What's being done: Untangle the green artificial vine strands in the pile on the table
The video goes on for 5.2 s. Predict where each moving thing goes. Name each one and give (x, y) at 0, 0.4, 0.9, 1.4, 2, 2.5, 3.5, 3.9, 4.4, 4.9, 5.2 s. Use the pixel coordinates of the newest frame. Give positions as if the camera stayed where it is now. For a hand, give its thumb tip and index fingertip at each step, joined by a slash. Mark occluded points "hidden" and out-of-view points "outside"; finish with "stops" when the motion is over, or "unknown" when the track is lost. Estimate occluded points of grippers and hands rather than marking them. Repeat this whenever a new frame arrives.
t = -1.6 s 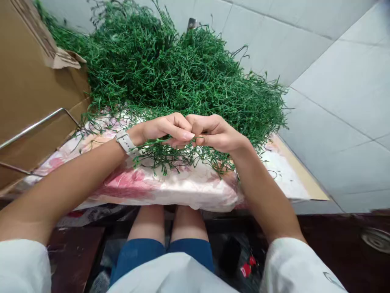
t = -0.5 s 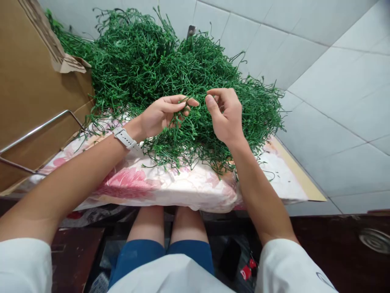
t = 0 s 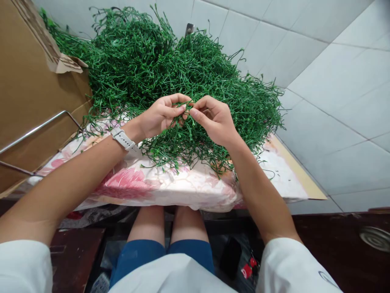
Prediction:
green artificial vine sprig: (185, 112) (182, 113) (182, 119) (172, 126) (176, 125) (177, 120) (177, 116) (178, 115) (181, 117) (181, 119) (184, 117)
left hand: (189, 111)/(188, 105) (192, 116)/(186, 113) (196, 103)/(182, 110) (194, 106)/(178, 113) (189, 98)/(180, 108) (187, 94)/(180, 105) (182, 91)/(176, 100) (183, 90)/(181, 100) (194, 98)/(184, 104) (194, 94)/(188, 107) (196, 98)/(187, 110)
right hand: (189, 112)/(194, 116) (189, 119)/(195, 123) (183, 125)/(192, 125) (192, 124)/(194, 127) (224, 92)/(224, 105) (215, 92)/(209, 100) (198, 108)/(191, 120) (212, 94)/(203, 110) (179, 124)/(190, 130) (182, 122)/(184, 122) (186, 115)/(190, 116)

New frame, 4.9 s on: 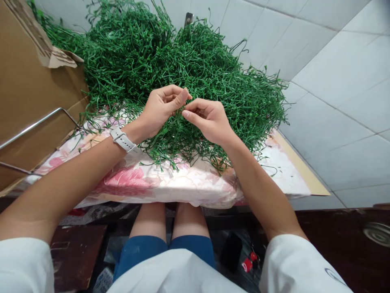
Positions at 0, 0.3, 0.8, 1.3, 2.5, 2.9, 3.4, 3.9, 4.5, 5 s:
green artificial vine sprig: (180, 114) (183, 113) (176, 118) (175, 124) (170, 115) (174, 117) (178, 125) (187, 124) (181, 119) (172, 113)
left hand: (193, 88)/(187, 102) (196, 92)/(186, 105) (190, 85)/(182, 104) (204, 107)/(185, 118) (188, 85)/(179, 101) (192, 92)/(180, 108) (202, 112)/(182, 123) (203, 131)/(181, 132) (198, 107)/(184, 117) (185, 88)/(183, 100)
right hand: (181, 118)/(184, 118) (184, 110)/(190, 112) (184, 119)/(190, 120) (199, 134)/(201, 133) (199, 97)/(204, 97) (183, 118)/(185, 114) (204, 115)/(205, 118) (203, 130)/(205, 132) (197, 98)/(195, 110) (187, 109)/(187, 96)

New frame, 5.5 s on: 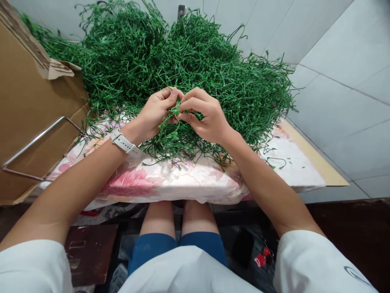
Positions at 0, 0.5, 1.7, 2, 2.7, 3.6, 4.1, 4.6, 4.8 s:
green artificial vine sprig: (174, 112) (180, 115) (179, 104) (135, 90) (162, 89) (177, 100) (123, 79) (160, 95) (159, 94)
left hand: (181, 89)/(180, 100) (196, 101)/(183, 108) (174, 112)/(179, 110) (132, 71)/(125, 72) (175, 69)/(171, 88) (171, 101)/(173, 101) (139, 54)/(121, 62) (166, 88)/(166, 70) (163, 82)/(164, 73)
right hand: (179, 116)/(178, 116) (188, 107)/(192, 119) (183, 121)/(187, 126) (187, 114)/(195, 126) (207, 76)/(204, 87) (204, 97)/(209, 109) (265, 61)/(265, 80) (221, 75)/(228, 57) (217, 82)/(228, 54)

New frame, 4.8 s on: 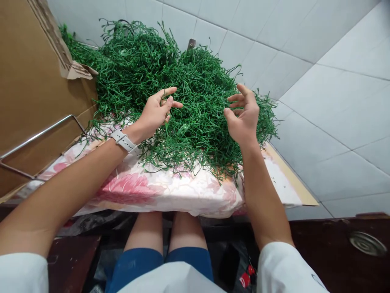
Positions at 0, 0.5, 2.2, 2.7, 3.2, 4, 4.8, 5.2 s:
green artificial vine sprig: (169, 107) (184, 118) (173, 118) (178, 119) (183, 114) (189, 120) (189, 119) (193, 116)
left hand: (176, 98)/(177, 90) (192, 108)/(192, 98) (194, 109)/(179, 125) (194, 113)/(186, 122) (189, 117)/(191, 104) (193, 108)/(190, 110) (192, 106)/(188, 113) (199, 113)/(192, 120)
right hand: (222, 106)/(233, 86) (191, 123)/(195, 130) unknown

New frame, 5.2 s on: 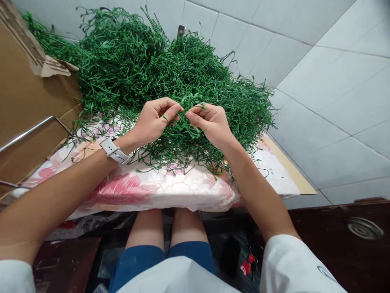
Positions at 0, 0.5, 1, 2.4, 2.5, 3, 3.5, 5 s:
green artificial vine sprig: (182, 110) (194, 89) (195, 84) (180, 99) (179, 98) (179, 99) (174, 93) (184, 102)
left hand: (187, 107)/(182, 114) (197, 89)/(189, 96) (197, 110)/(185, 114) (182, 101)/(181, 107) (181, 100)/(180, 105) (178, 97)/(179, 103) (179, 92)/(174, 103) (189, 107)/(177, 106)
right hand: (187, 116)/(188, 117) (204, 101)/(200, 104) (212, 95)/(209, 105) (224, 87)/(214, 99) (219, 90)/(212, 102) (194, 112)/(194, 114) (252, 78)/(249, 88) (187, 113)/(189, 115)

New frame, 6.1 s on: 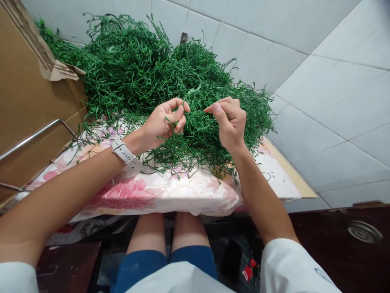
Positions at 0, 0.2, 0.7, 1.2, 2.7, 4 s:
green artificial vine sprig: (184, 104) (193, 110) (186, 94) (205, 118) (178, 96) (157, 99)
left hand: (190, 106)/(187, 111) (195, 117)/(191, 121) (196, 107)/(185, 114) (201, 132)/(191, 133) (187, 101)/(181, 108) (165, 85)/(166, 92)
right hand: (214, 105)/(205, 115) (196, 115)/(196, 120) (211, 107)/(208, 117) (198, 124)/(216, 132) (190, 128)/(198, 135) (206, 111)/(199, 113)

